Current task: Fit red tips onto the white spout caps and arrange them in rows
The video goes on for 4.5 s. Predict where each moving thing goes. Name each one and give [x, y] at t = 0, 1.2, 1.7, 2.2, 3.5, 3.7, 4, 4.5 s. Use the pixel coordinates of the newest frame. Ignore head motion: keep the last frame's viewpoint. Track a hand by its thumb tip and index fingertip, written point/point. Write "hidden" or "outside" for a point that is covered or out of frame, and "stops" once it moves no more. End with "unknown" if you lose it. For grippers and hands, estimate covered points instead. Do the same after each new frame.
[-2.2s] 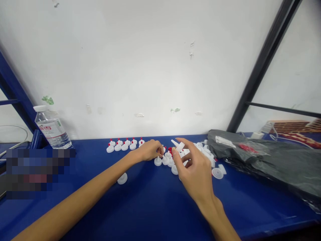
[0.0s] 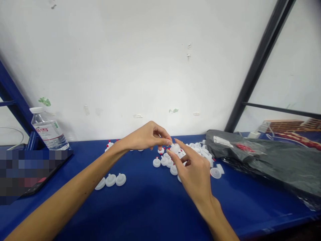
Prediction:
white spout cap: [175, 149] [112, 156] [108, 156] hidden hidden [107, 156] stops
white spout cap: [100, 184] [100, 184] [100, 184] [100, 184] [100, 184] [109, 192] [114, 200] [114, 201]
white spout cap: [110, 180] [110, 180] [110, 180] [110, 180] [110, 180] [118, 182] [137, 184] [137, 184]
white spout cap: [120, 179] [120, 179] [120, 179] [120, 179] [120, 179] [129, 178] [141, 173] [141, 173]
white spout cap: [174, 170] [174, 170] [174, 170] hidden [160, 173] stops
left hand: [173, 144]/[172, 146] [109, 154]/[109, 155] [110, 149]/[108, 148] [128, 154]/[128, 157] [116, 157]/[109, 166] [122, 159]/[116, 171] [137, 156]/[136, 168] [155, 152]/[156, 153]
right hand: [171, 151]/[175, 140] [177, 151]/[173, 144] [175, 151]/[172, 148] [166, 168]/[160, 159] [165, 165]/[160, 163] [165, 166]/[160, 165] [165, 164]/[160, 162] [175, 156]/[167, 155]

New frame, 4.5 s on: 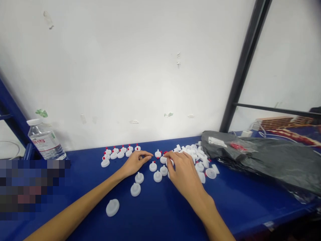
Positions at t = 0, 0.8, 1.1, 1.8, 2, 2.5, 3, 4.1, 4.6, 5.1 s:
white spout cap: [153, 167] [153, 167] [153, 167] [150, 167] [146, 165] [136, 164] [117, 161] [114, 159] stops
left hand: [152, 157]/[153, 158] [149, 156]/[150, 156] [152, 159]/[154, 160] [153, 162]/[155, 163] [149, 160]/[150, 161] [138, 158]/[138, 162] [115, 155]/[116, 157] [158, 159]/[160, 159] [151, 155]/[152, 156] [140, 164]/[140, 165]

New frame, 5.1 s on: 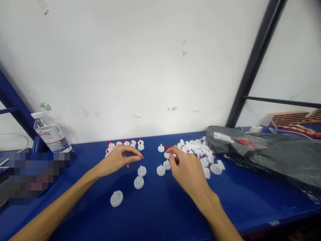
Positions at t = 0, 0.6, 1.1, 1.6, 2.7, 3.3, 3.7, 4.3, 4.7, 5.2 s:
white spout cap: [116, 198] [116, 198] [116, 198] [116, 198] [116, 198] [115, 200] [131, 182] [139, 158] [141, 160] [143, 158]
white spout cap: [139, 182] [139, 182] [139, 182] [139, 182] [141, 179] [148, 173] stops
white spout cap: [142, 171] [142, 172] [132, 158] [124, 153] stops
small red tip: [142, 158] hidden hidden hidden [122, 148] stops
small red tip: hidden hidden hidden hidden hidden hidden hidden hidden [160, 141] [146, 150]
left hand: [142, 158]/[143, 159] [143, 167]/[146, 169] [132, 154]/[134, 155] [124, 149]/[126, 150] [144, 179]/[142, 178] [105, 208]/[126, 190] [131, 186]/[133, 182] [142, 156]/[141, 157] [146, 164]/[146, 157] [147, 160]/[148, 153]
right hand: [174, 156]/[167, 154] [172, 157]/[166, 155] [171, 157]/[166, 156] [171, 158]/[165, 156] [174, 153]/[169, 151] [169, 142]/[168, 144] [170, 147]/[167, 147] [168, 145]/[168, 147] [160, 141]/[161, 143] [148, 148]/[146, 151]

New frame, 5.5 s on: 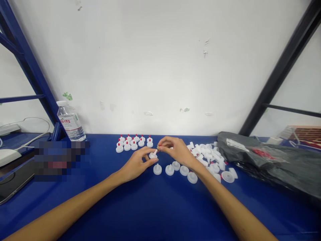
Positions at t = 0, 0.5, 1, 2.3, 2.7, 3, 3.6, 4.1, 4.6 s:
white spout cap: [153, 155] [154, 154] [151, 154] [142, 151] [142, 148] [142, 146] [141, 144] stops
white spout cap: [170, 148] [170, 148] [170, 148] [170, 148] [170, 148] [170, 149] [154, 151] [149, 154] [149, 154]
small red tip: [158, 148] [154, 149] [154, 150] hidden [142, 143] [142, 142] hidden hidden hidden
left hand: [159, 159]/[159, 152] [158, 159]/[157, 151] [157, 159]/[156, 146] [144, 150]/[146, 147] [143, 147]/[145, 144] [142, 148]/[144, 140] [157, 155]/[157, 149] [152, 156]/[153, 152] [152, 156]/[153, 152]
right hand: [158, 148]/[158, 147] [156, 151]/[155, 150] [155, 150]/[155, 151] [172, 132]/[169, 135] [174, 138]/[172, 139] [171, 144]/[168, 145] [159, 144]/[155, 144] [175, 146]/[171, 146] [174, 145]/[173, 146]

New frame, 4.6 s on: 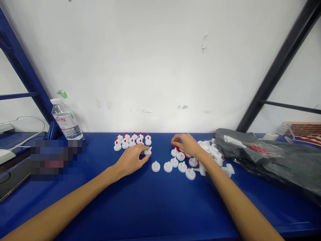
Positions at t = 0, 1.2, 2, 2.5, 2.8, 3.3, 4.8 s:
white spout cap: [147, 151] [151, 149] [150, 151] [152, 151] [150, 148] [148, 152] [148, 144]
small red tip: hidden [157, 148] [153, 147] [152, 147] [151, 143] hidden [148, 140]
left hand: [150, 154]/[151, 150] [152, 154]/[155, 144] [151, 156]/[153, 146] [154, 156]/[152, 141] [152, 152]/[151, 145] [150, 153]/[148, 145] [157, 165]/[159, 160]
right hand: [172, 143]/[172, 144] [158, 147]/[156, 144] [154, 146]/[155, 147] [152, 142]/[151, 147] [158, 135]/[155, 145] [159, 134]/[154, 143] [172, 143]/[172, 146]

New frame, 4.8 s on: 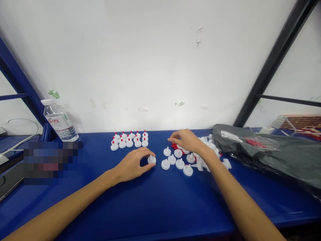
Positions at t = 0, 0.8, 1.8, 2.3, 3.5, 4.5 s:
white spout cap: [151, 160] [151, 157] [150, 155] [150, 154] [150, 154] [148, 149]
small red tip: hidden hidden [155, 142] [151, 148] [147, 148] [148, 144]
left hand: [154, 164]/[157, 158] [153, 161]/[156, 155] [153, 157]/[153, 157] [154, 157]/[152, 159] [154, 156]/[151, 140] [151, 152]/[152, 139]
right hand: [169, 141]/[170, 144] [173, 144]/[175, 146] [157, 141]/[154, 143] [149, 147]/[151, 148] [148, 147]/[150, 149] [156, 133]/[149, 138]

